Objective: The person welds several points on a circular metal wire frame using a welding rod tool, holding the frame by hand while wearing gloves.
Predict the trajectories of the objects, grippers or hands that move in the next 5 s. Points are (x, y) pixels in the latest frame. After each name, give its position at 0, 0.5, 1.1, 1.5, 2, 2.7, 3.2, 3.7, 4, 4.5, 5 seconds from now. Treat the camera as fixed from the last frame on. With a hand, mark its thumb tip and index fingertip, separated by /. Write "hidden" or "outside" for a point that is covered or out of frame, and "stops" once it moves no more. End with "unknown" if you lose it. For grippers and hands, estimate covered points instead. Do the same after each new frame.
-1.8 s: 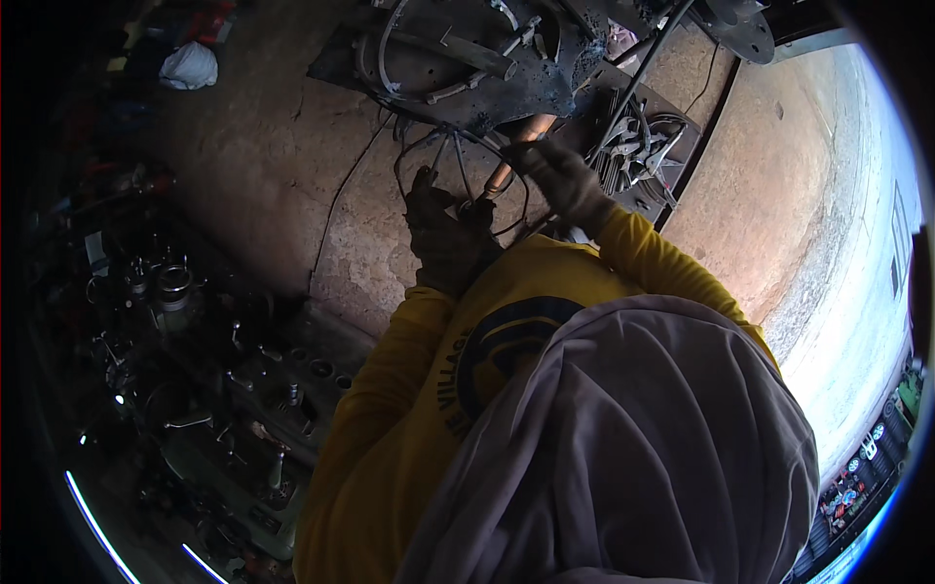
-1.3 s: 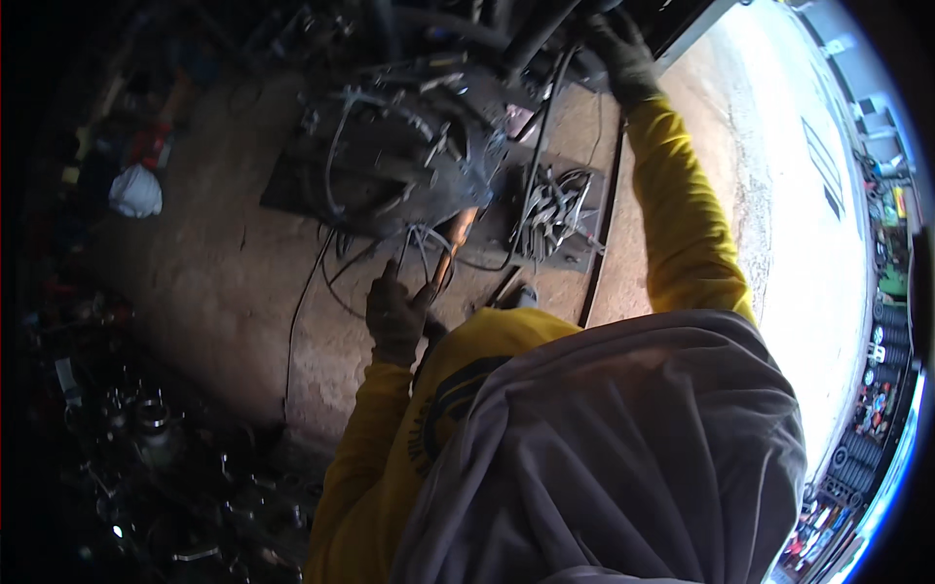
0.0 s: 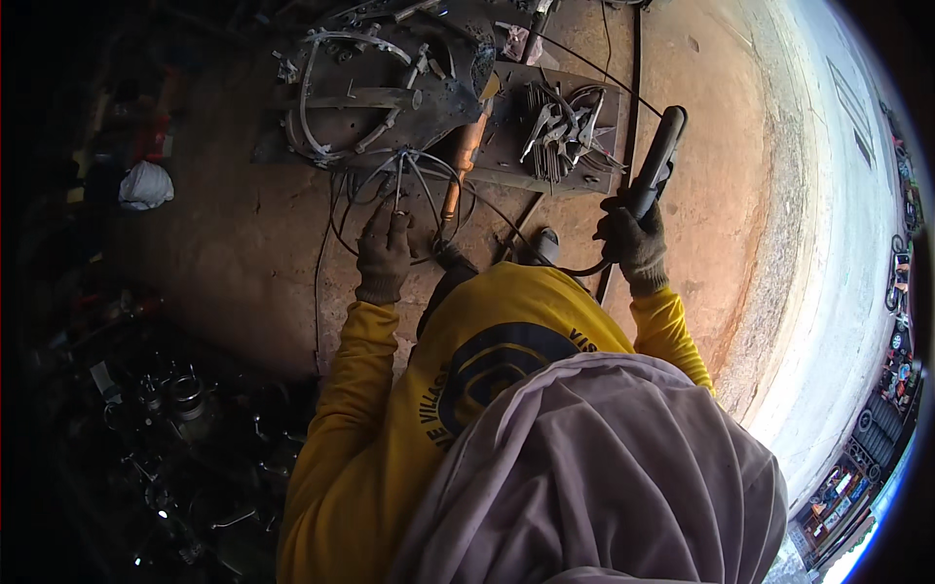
welding electrode holder with rod: (656, 164) (627, 158) (651, 157) (642, 158) (618, 153) (639, 159) (626, 238) (632, 260) stops
left hand: (403, 215)/(407, 210) (401, 211)/(402, 197) (410, 210)/(415, 207) (406, 213)/(406, 208) (406, 210)/(409, 204) (407, 212)/(416, 211) (414, 217)/(415, 213) (421, 217)/(413, 213) (422, 219)/(414, 214) (421, 220)/(413, 205) (412, 206)/(418, 208)
right hand: (617, 203)/(622, 187) (595, 204)/(605, 192) (618, 193)/(612, 177) (603, 203)/(611, 184) (588, 205)/(600, 194) (596, 212)/(606, 194) (590, 287)/(594, 249) (598, 308)/(597, 276) stops

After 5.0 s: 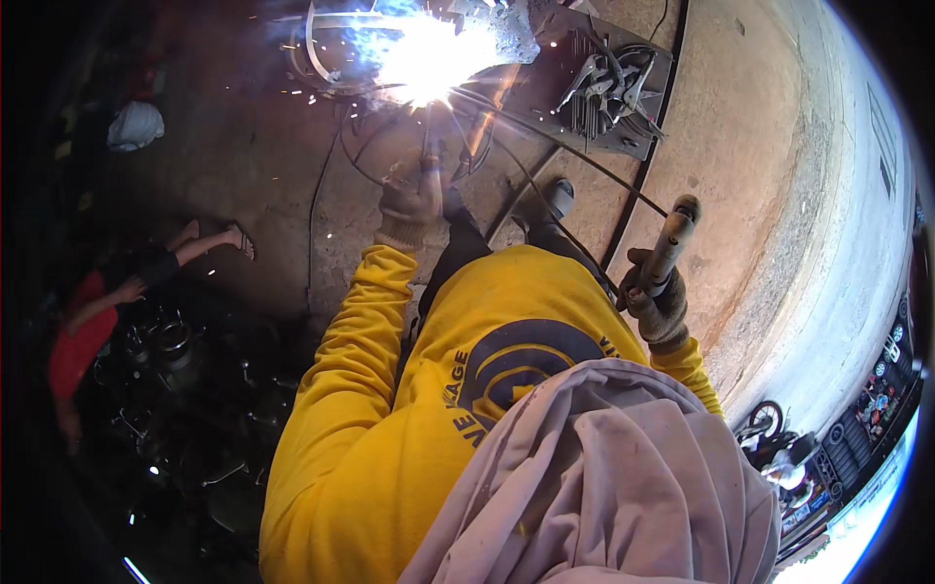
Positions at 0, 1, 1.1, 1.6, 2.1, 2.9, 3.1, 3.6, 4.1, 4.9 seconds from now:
welding electrode holder with rod: (668, 247) (672, 238) (670, 238) (670, 236) (680, 234) (671, 234) (671, 235) (682, 231) (677, 230) (671, 229)
left hand: (434, 152)/(439, 154) (431, 169)/(436, 151) (433, 169)/(433, 150) (435, 157)/(437, 151) (437, 168)/(435, 152) (438, 170)/(430, 149) (440, 172)/(433, 145) (439, 163)/(439, 146) stops

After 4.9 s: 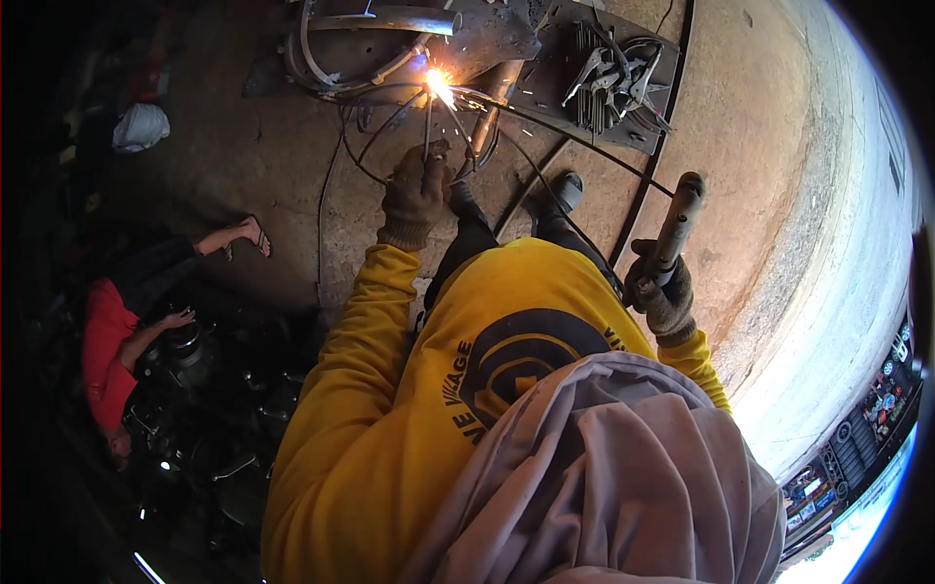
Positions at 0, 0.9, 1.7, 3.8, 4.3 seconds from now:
domed metal wire frame: (419, 131) (418, 131) (425, 136) (460, 140) (446, 130)
welding electrode holder with rod: (673, 228) (699, 218) (739, 218) hidden hidden
left hand: (438, 159)/(440, 148) (433, 161)/(434, 149) (421, 165)/(414, 157) (455, 150)/(447, 137) (462, 129)/(456, 123)
right hand: (642, 282)/(635, 245) (655, 272)/(649, 231) (699, 253)/(688, 217) unknown

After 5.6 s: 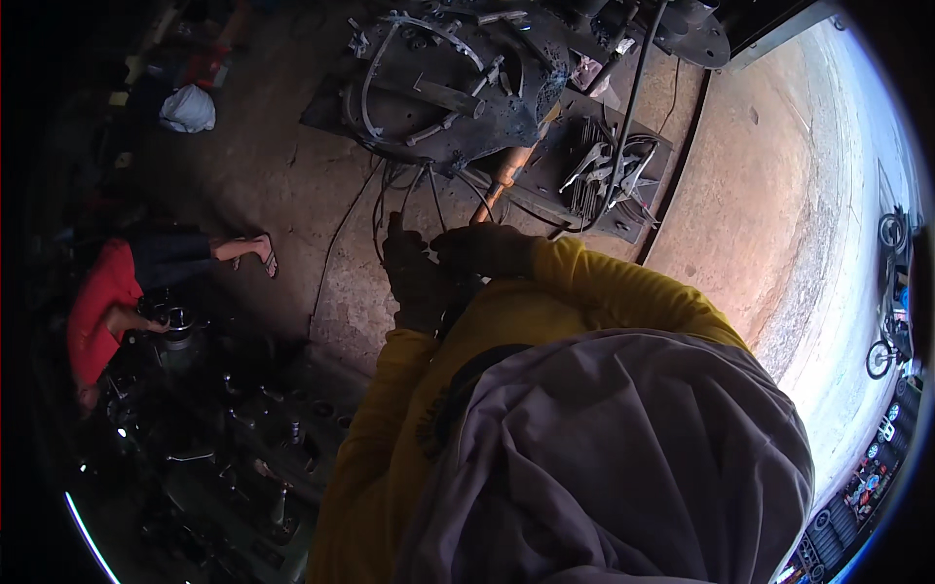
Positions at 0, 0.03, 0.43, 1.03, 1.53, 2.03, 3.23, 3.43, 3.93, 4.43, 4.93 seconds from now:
metal chipping hammer: hidden hidden hidden hidden hidden (540, 226) (491, 204) (479, 190) (485, 186) (493, 193) (600, 175)
left hand: (457, 252)/(393, 215) (457, 253)/(396, 215) (444, 252)/(393, 208) (455, 253)/(418, 212) (457, 258)/(420, 217) (435, 237)/(434, 220) (444, 232)/(399, 188) (445, 233)/(401, 187) (447, 233)/(402, 189) (445, 232)/(401, 187) (437, 238)/(376, 202)
right hand: (449, 260)/(434, 254) (451, 261)/(436, 252) (581, 46)/(583, 25) (517, 29)/(529, 11) (533, 39)/(537, 28) (507, 245)/(495, 233) (501, 226)/(503, 211) (492, 218)/(495, 204) (498, 214)/(497, 205) (502, 214)/(502, 203) (583, 207)/(574, 204)

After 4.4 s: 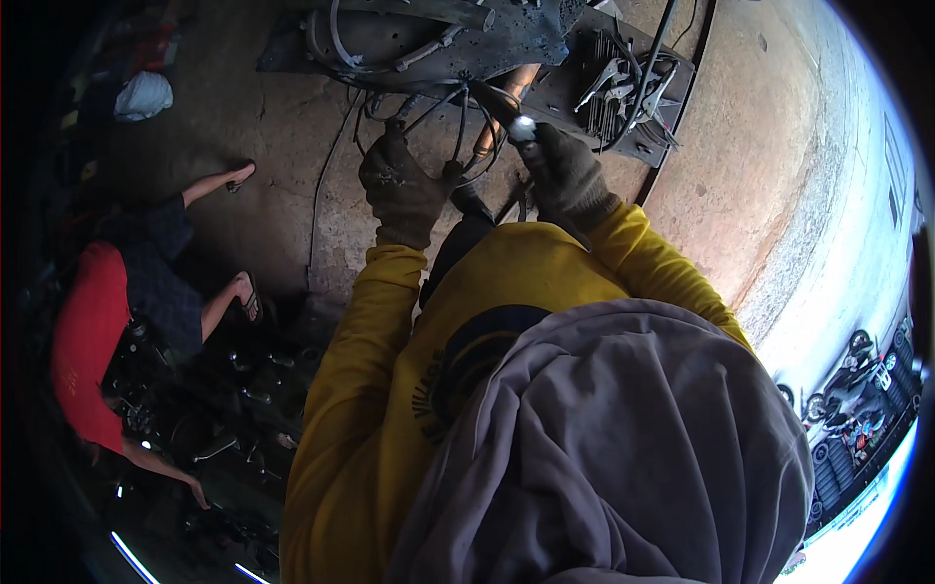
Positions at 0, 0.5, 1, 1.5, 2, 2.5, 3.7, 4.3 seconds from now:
domed metal wire frame: (437, 128) (428, 146) (430, 146) (422, 145) (430, 128) (433, 133) (426, 126) (468, 106)
metal chipping hammer: (511, 120) (632, 99) (602, 110) (592, 108) (566, 105) (513, 84) (607, 62) outside
left hand: (452, 166)/(395, 120) (448, 178)/(369, 145) (443, 179)/(361, 149) (439, 169)/(363, 150) (439, 171)/(378, 129) (444, 175)/(384, 126) (433, 178)/(332, 140) (456, 163)/(322, 99)
right hand: (526, 144)/(522, 130) (614, 134)/(601, 130) (591, 149)/(579, 140) (590, 151)/(572, 144) (573, 154)/(555, 143) (528, 141)/(527, 128) (585, 117)/(582, 104) (581, 86)/(577, 76)

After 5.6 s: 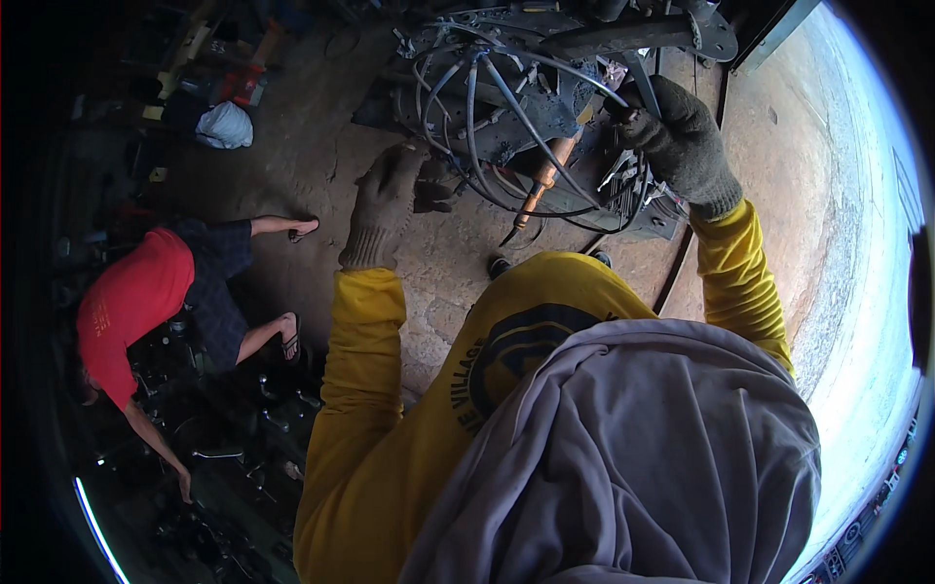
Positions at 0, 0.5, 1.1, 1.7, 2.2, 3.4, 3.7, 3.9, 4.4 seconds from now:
domed metal wire frame: (519, 128) (488, 160) (443, 162) (433, 161) (431, 140) (457, 114) (442, 116) (468, 98) (510, 116)
welding electrode holder with rod: hidden hidden hidden hidden hidden outside outside hidden (778, 180)
metal chipping hammer: (625, 39) (552, 250) (648, 109) (547, 32) (534, 36) hidden hidden hidden hidden
left hand: (413, 150)/(416, 142) (395, 82)/(453, 109) (364, 159)/(365, 87) (383, 214)/(357, 121) (392, 205)/(371, 112) (426, 176)/(394, 81) (445, 169)/(397, 90) (455, 152)/(411, 62) (493, 131)/(472, 41)
right hand: (624, 123)/(613, 103) (601, 213)/(581, 202) (646, 142)/(646, 143) (560, 42)/(558, 36) (538, 46)/(545, 43) outside outside unknown

